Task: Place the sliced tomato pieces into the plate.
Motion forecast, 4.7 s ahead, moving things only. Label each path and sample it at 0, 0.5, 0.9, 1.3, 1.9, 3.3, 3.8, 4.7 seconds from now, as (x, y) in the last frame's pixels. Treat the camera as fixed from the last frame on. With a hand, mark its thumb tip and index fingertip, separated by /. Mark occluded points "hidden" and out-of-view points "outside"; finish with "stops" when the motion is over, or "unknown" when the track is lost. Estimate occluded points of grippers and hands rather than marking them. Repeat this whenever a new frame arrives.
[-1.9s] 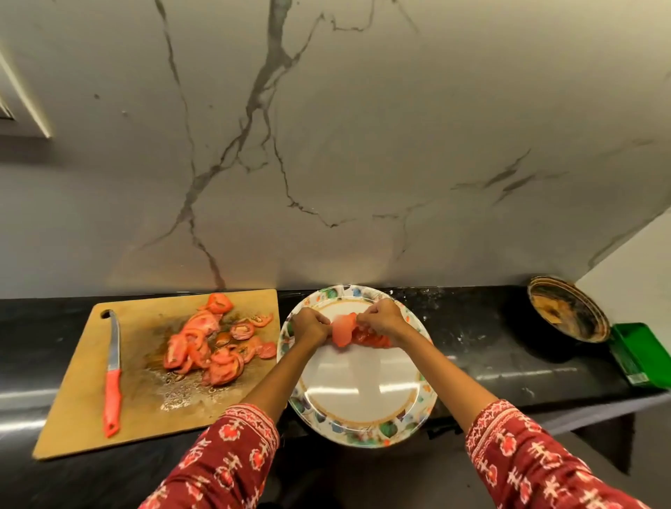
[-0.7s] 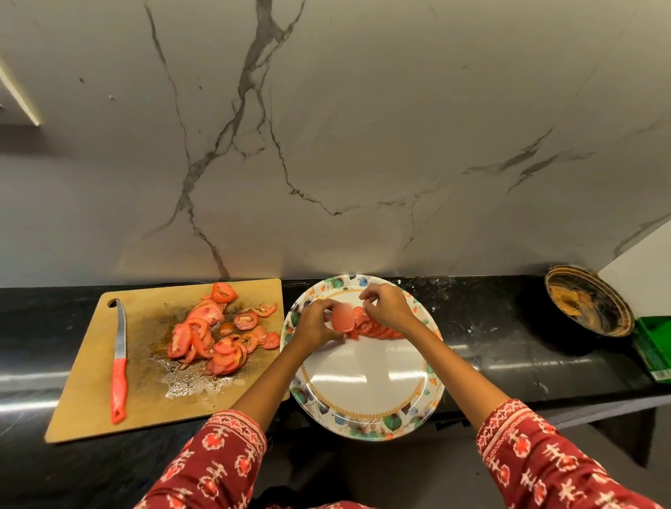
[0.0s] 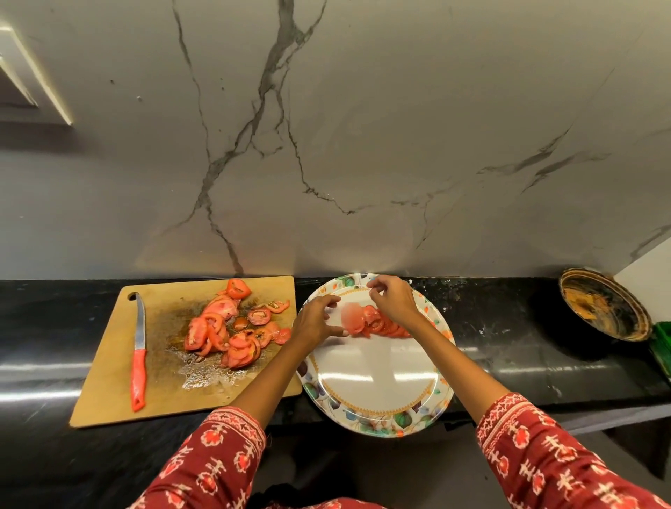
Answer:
round tomato slice: (213, 324) (213, 324) (213, 324) (211, 320) (202, 315) (428, 361) (337, 320) (359, 319)
round tomato slice: (196, 333) (196, 333) (196, 333) (197, 330) (182, 327) hidden hidden (337, 320)
left hand: (350, 331)/(338, 296) (258, 315)/(251, 296) (167, 331)/(164, 316) (200, 348)/(189, 311) (181, 325)/(180, 319) (348, 333)/(351, 325) (303, 323)/(299, 306) (342, 326)/(332, 319)
right hand: (375, 291)/(369, 286) (290, 285)/(285, 282) (246, 317)/(241, 312) (217, 321)/(227, 326) (219, 303)/(218, 307) (430, 358)/(435, 354) (338, 317)/(343, 308) (367, 304)/(365, 303)

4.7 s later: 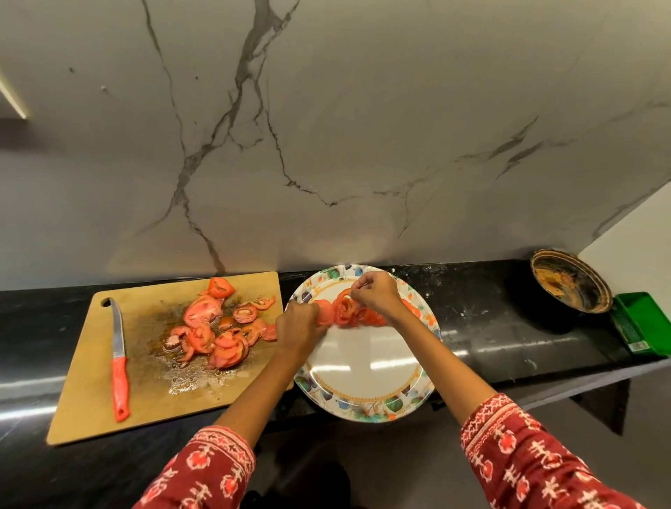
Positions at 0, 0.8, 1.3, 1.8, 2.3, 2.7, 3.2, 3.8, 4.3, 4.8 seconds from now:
small tomato slice: (244, 313) (244, 313) (244, 313) (244, 313) (244, 313) (244, 313) (244, 314) (247, 312) (291, 298) (341, 291)
large tomato slice: (202, 311) (202, 311) (202, 311) (202, 311) (202, 311) (202, 311) (204, 308) (211, 307) (212, 294) (309, 303)
left hand: (329, 318)/(319, 312) (314, 324)/(300, 292) (322, 325)/(308, 290) (328, 327)/(313, 290) (288, 311)/(274, 287) (171, 319)/(160, 303) (188, 314)/(188, 297) (205, 308)/(201, 299) (199, 290)/(198, 288) (299, 306)/(299, 305)
right hand: (353, 295)/(351, 293) (318, 326)/(313, 289) (321, 326)/(316, 286) (336, 324)/(329, 283) (311, 314)/(305, 283) (255, 303)/(259, 296) (243, 313)/(255, 302) (248, 309)/(251, 305) (292, 295)/(294, 292) (342, 289)/(346, 287)

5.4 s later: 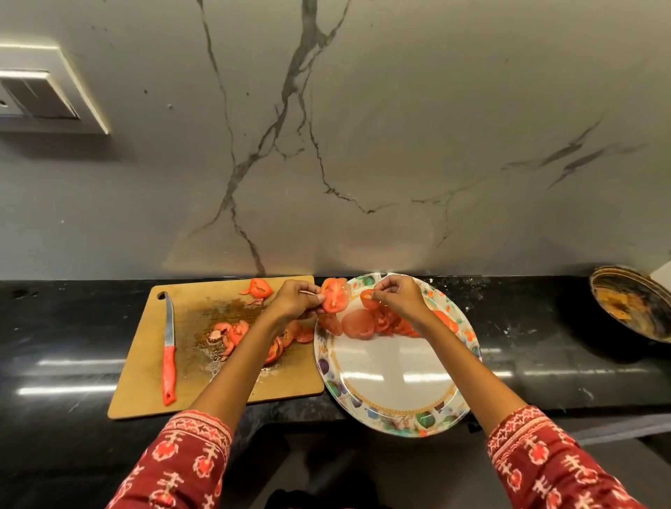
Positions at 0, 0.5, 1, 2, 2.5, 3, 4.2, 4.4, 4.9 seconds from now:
small tomato slice: (370, 298) (390, 297) (345, 315) (338, 312) (343, 320) hidden hidden hidden hidden
large tomato slice: (334, 295) (348, 292) (343, 285) (338, 279) (335, 267) (336, 313) (337, 322) (339, 322) (351, 319)
left hand: (322, 296)/(325, 297) (336, 297)/(340, 298) (330, 290)/(331, 286) (324, 283)/(326, 282) (323, 270)/(324, 267) (328, 315)/(328, 312) (325, 330)/(316, 307) (333, 336)/(324, 305) (348, 331)/(335, 307)
right hand: (372, 296)/(375, 294) (390, 295)/(393, 293) (361, 312)/(347, 309) (346, 323)/(345, 321) (352, 332)/(347, 333) (380, 297)/(374, 293) (367, 291)/(356, 287) (422, 308)/(412, 298) (438, 313)/(441, 308)

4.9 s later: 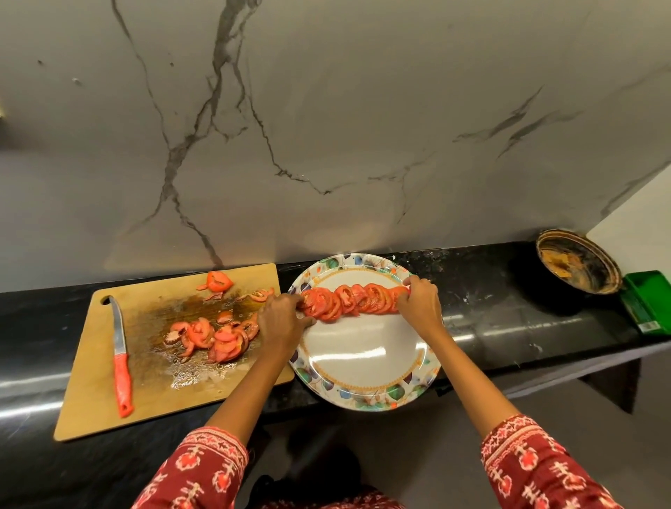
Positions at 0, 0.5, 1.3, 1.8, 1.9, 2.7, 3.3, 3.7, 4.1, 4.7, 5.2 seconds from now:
large tomato slice: (318, 303) (328, 301) (333, 304) (329, 304) (329, 303) hidden hidden hidden hidden hidden hidden
left hand: (315, 316)/(300, 293) (330, 317)/(316, 299) (341, 322)/(321, 293) (336, 316)/(323, 277) (337, 319)/(324, 276) (347, 317)/(337, 281) (334, 320)/(328, 288) (342, 310)/(334, 282) (342, 316)/(332, 281) (350, 323)/(335, 284) (358, 312)/(342, 274)
right hand: (402, 289)/(405, 283) (407, 292)/(407, 292) (374, 294)/(362, 277) (366, 307)/(363, 280) (366, 305)/(363, 280) (342, 312)/(342, 283) (349, 313)/(344, 281) (343, 316)/(346, 283) (361, 318)/(363, 282) (367, 310)/(362, 283) (360, 312)/(363, 270)

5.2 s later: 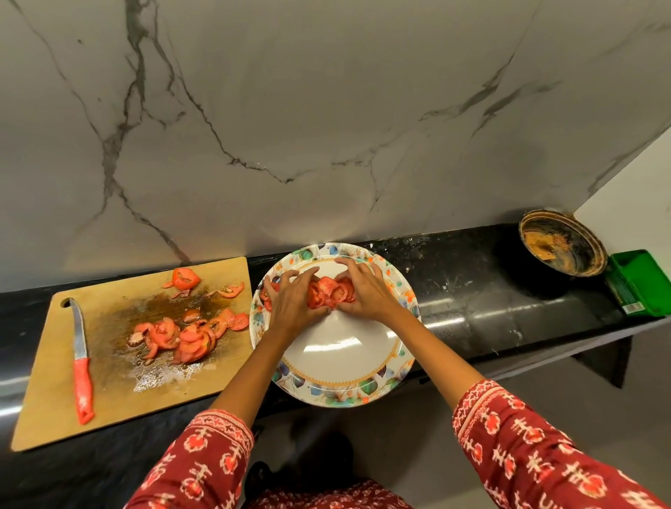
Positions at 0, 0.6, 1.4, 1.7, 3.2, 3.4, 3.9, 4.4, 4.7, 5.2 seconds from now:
row of overlapping tomato slices: (331, 292) (341, 289) (345, 292) (320, 295) (334, 293) (331, 292) (311, 294) stops
large tomato slice: hidden (276, 296) (276, 296) (280, 295) (276, 298) (276, 297) (283, 299) (284, 297) (289, 296) (290, 296)
left hand: (331, 305)/(314, 266) (354, 301)/(340, 259) (358, 307)/(342, 254) (294, 304)/(271, 263) (219, 309)/(220, 283) (263, 303)/(267, 283) (276, 307)/(270, 284) (281, 312)/(272, 289) (289, 310)/(279, 290) (286, 316)/(279, 290)
right hand: (333, 304)/(336, 260) (350, 305)/(355, 257) (370, 307)/(370, 258) (347, 280)/(354, 249) (273, 313)/(274, 274) (273, 315)/(274, 270) (292, 311)/(295, 260) (282, 308)/(287, 263) (289, 307)/(296, 264) (288, 312)/(293, 263)

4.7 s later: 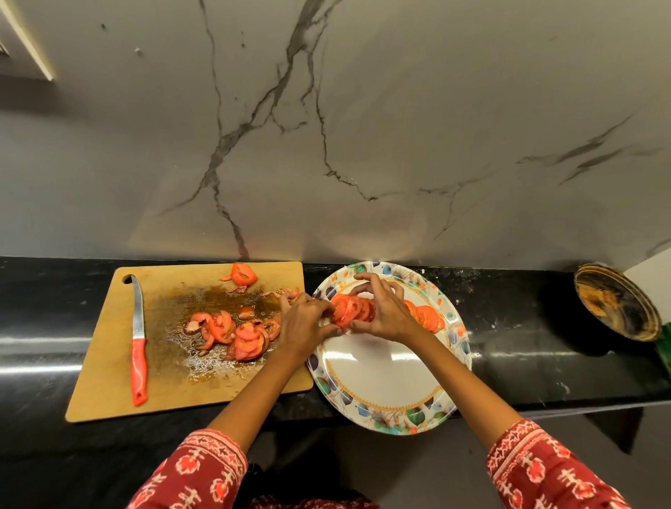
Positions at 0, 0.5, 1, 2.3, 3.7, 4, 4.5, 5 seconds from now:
row of overlapping tomato slices: (369, 311) (368, 312) (364, 313) (358, 312) (372, 319) (373, 317) (381, 315) (383, 315)
left hand: (343, 324)/(333, 302) (340, 330)/(334, 302) (351, 329)/(335, 286) (335, 322)/(323, 283) (346, 328)/(331, 289) (333, 317)/(325, 293) (336, 325)/(324, 300) (360, 331)/(348, 285)
right hand: (346, 322)/(354, 279) (344, 326)/(352, 278) (341, 329)/(345, 278) (340, 323)/(346, 277) (360, 299)/(361, 271) (369, 295)/(369, 270) (409, 287)/(411, 274) (372, 329)/(373, 289)

